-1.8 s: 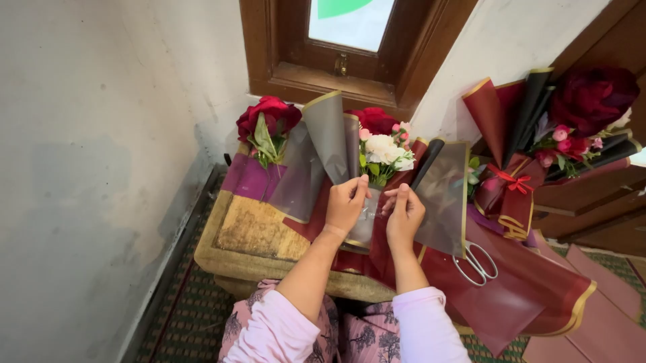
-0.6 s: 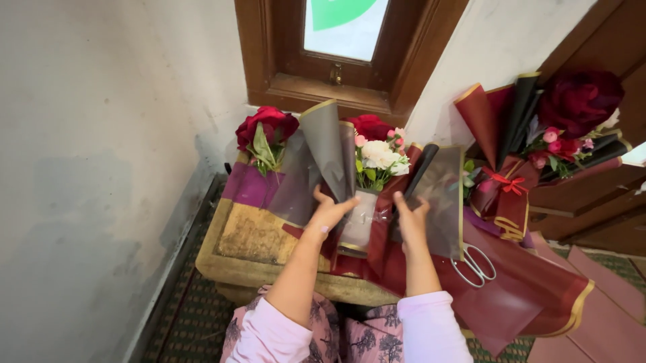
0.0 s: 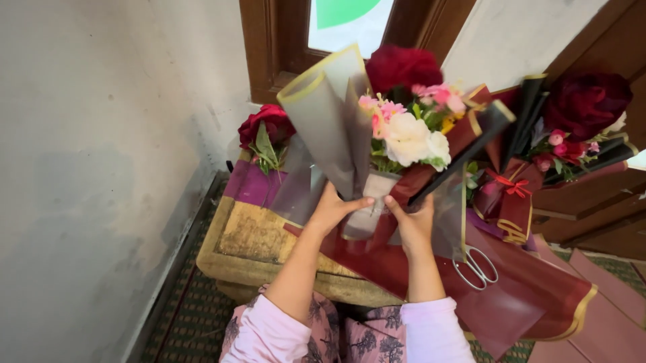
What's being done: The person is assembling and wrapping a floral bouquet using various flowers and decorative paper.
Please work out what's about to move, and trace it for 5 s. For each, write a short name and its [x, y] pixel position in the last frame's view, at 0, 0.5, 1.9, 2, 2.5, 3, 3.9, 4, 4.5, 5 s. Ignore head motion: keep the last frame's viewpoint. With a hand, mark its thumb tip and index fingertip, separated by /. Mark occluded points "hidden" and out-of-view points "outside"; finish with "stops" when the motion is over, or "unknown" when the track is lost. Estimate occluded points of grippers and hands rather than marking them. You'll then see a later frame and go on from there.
flower bouquet wrapped in grey, maroon and black paper: [389, 146] [385, 146] [383, 153] [381, 153] [378, 149] [387, 148] [378, 160] [380, 160] [399, 161] [329, 215]
left hand: [379, 203]/[352, 167] [376, 203]/[354, 172] [364, 206]/[354, 183] [362, 205]/[350, 183] [346, 179]/[285, 153] [403, 99]/[359, 68] [362, 113]/[356, 119] [361, 109]/[352, 120] [360, 84]/[370, 93] [282, 162]/[278, 167]
right hand: [384, 201]/[414, 185] [380, 202]/[399, 184] [422, 99]/[439, 56] [413, 101]/[427, 66] [408, 123]/[404, 103] [382, 172]/[384, 169] [416, 152]/[438, 127] [417, 147]/[431, 126] [454, 98]/[451, 72] [339, 174]/[335, 155]

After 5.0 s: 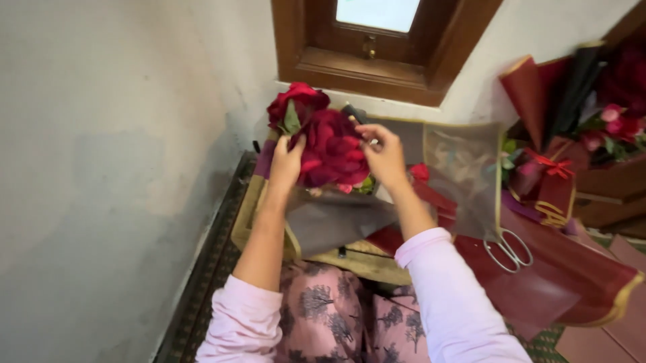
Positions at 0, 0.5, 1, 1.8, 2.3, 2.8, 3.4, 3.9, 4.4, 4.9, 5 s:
flower bouquet wrapped in grey, maroon and black paper: [351, 187] [349, 181] [353, 178] [355, 164] [351, 168] [351, 169] [352, 170] [349, 169] [351, 172] stops
left hand: [305, 133]/[301, 139] [305, 160]/[309, 155] [313, 187]/[307, 157] [313, 157]/[318, 120] [305, 144]/[306, 134] [309, 140]/[307, 137] [306, 130]/[307, 132] [302, 129]/[299, 126] [303, 143]/[304, 140] [307, 137]/[309, 135] [307, 138]/[308, 135]
right hand: [362, 145]/[358, 126] [327, 161]/[326, 150] [319, 168]/[314, 159] [325, 137]/[316, 131] [320, 136]/[314, 131] [320, 139]/[316, 129] [326, 135]/[322, 130] [320, 138]/[320, 135] [326, 144]/[319, 144] [325, 143]/[316, 140] [323, 143]/[316, 138]

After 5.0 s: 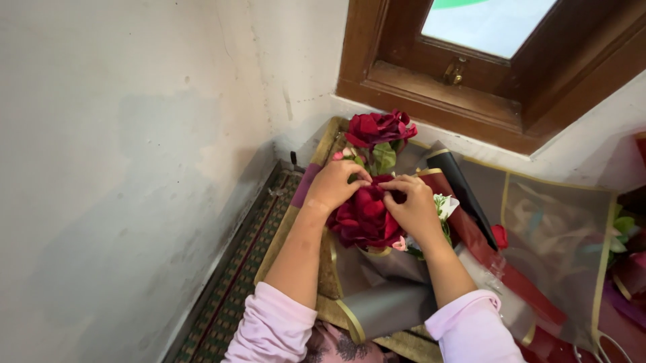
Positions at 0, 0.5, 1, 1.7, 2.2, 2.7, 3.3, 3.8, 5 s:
flower bouquet wrapped in grey, maroon and black paper: [414, 244] [417, 243] [415, 243] [415, 242] [416, 242] [415, 240] [415, 242] [415, 241] [432, 246]
left hand: [367, 185]/[369, 182] [374, 194]/[375, 180] [370, 185]/[371, 185] [369, 194]/[371, 186] [374, 185]/[372, 187] [357, 192]/[359, 183] [360, 201]/[364, 189] [361, 206]/[366, 190] [393, 210]/[391, 193]
right hand: [386, 197]/[379, 189] [393, 188]/[384, 180] [388, 193]/[387, 191] [383, 198]/[380, 188] [386, 193]/[383, 193] [392, 190]/[389, 191] [388, 199]/[382, 198] [383, 203]/[376, 196] [410, 200]/[406, 190]

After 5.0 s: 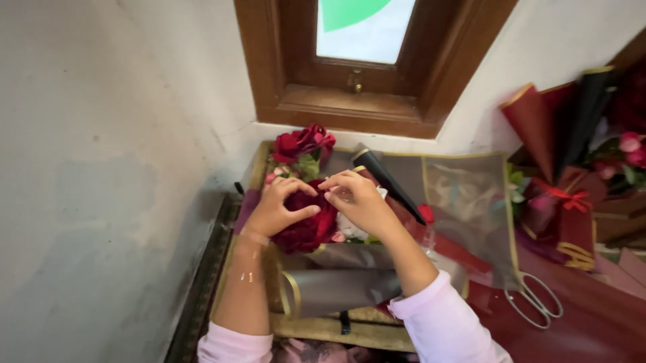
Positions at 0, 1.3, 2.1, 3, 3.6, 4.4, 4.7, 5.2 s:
flower bouquet wrapped in grey, maroon and black paper: [358, 232] [374, 241] [371, 242] [364, 226] [366, 223] stops
left hand: [318, 210]/[314, 196] [337, 262]/[311, 246] [327, 263]/[323, 259] [320, 210]/[315, 204] [301, 213]/[290, 227] [333, 252]/[323, 210] [338, 264]/[323, 199] [328, 239]/[309, 190]
right hand: [329, 198]/[323, 190] [417, 276]/[413, 260] [420, 284]/[420, 275] [405, 265]/[406, 262] [413, 248]/[414, 247] [418, 260]/[419, 246] [416, 270]/[418, 241] [420, 260]/[419, 254]

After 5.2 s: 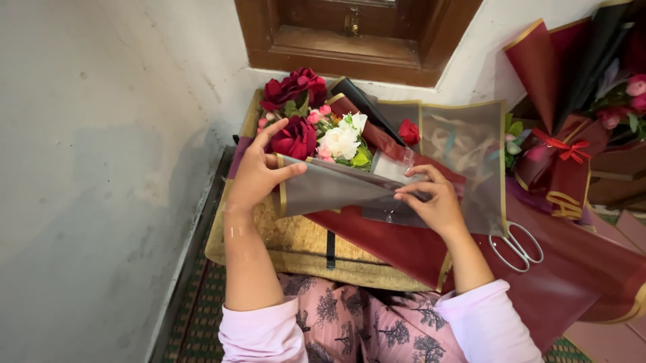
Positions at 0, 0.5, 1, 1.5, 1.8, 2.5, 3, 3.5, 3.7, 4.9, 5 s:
strip of clear tape: [388, 215] [388, 215] [388, 215] [388, 215] [388, 212] [399, 216] [406, 222] [417, 218] [429, 195] hidden hidden
left hand: [303, 172]/[286, 124] [317, 188]/[287, 123] [301, 185]/[284, 127] [301, 160]/[283, 115] [334, 163]/[330, 121] [380, 221]/[378, 222] [376, 218]/[375, 220] [406, 210]/[407, 209] [417, 198]/[419, 198] [412, 142]/[434, 121] [357, 131]/[375, 114]
right hand: [399, 199]/[398, 192] [401, 187]/[403, 186] [402, 191]/[402, 189] [392, 216]/[393, 203] [394, 209]/[396, 205] [408, 215]/[406, 215] [417, 226]/[418, 224] [435, 219]/[432, 217] [435, 193]/[438, 192] [409, 152]/[415, 122] [356, 201]/[362, 162]

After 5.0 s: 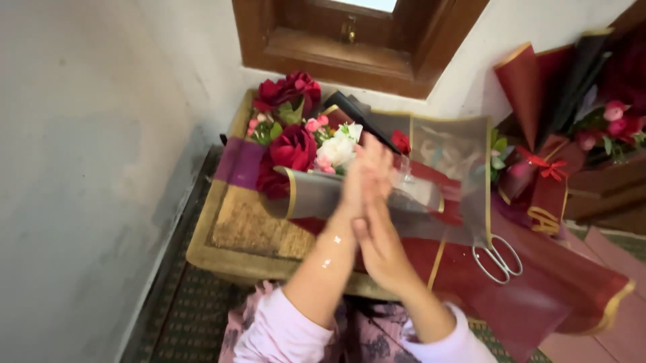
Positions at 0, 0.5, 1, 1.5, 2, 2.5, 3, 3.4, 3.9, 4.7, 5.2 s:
flower bouquet wrapped in grey, maroon and black paper: [346, 169] [346, 169] [346, 169] [346, 169] [346, 169] [346, 169] [351, 183] [346, 193] [382, 151] [377, 143] [371, 174]
left hand: [352, 147]/[370, 131] [355, 163]/[377, 151] [241, 167]/[246, 155] [232, 170]/[238, 161] [226, 135]/[222, 124] [365, 198]/[342, 152] [328, 184]/[334, 180] [335, 179]/[347, 167] [406, 230]/[391, 236] [365, 210]/[336, 161] [327, 200]/[315, 148]
right hand: [354, 217]/[361, 178] [341, 205]/[340, 200] [253, 161]/[245, 163] [246, 169]/[232, 167] [234, 143]/[232, 156] [406, 115]/[403, 93] [409, 187]/[410, 183] [400, 204]/[402, 191] [421, 194]/[429, 189] [427, 171]/[457, 155] [429, 190]/[438, 186]

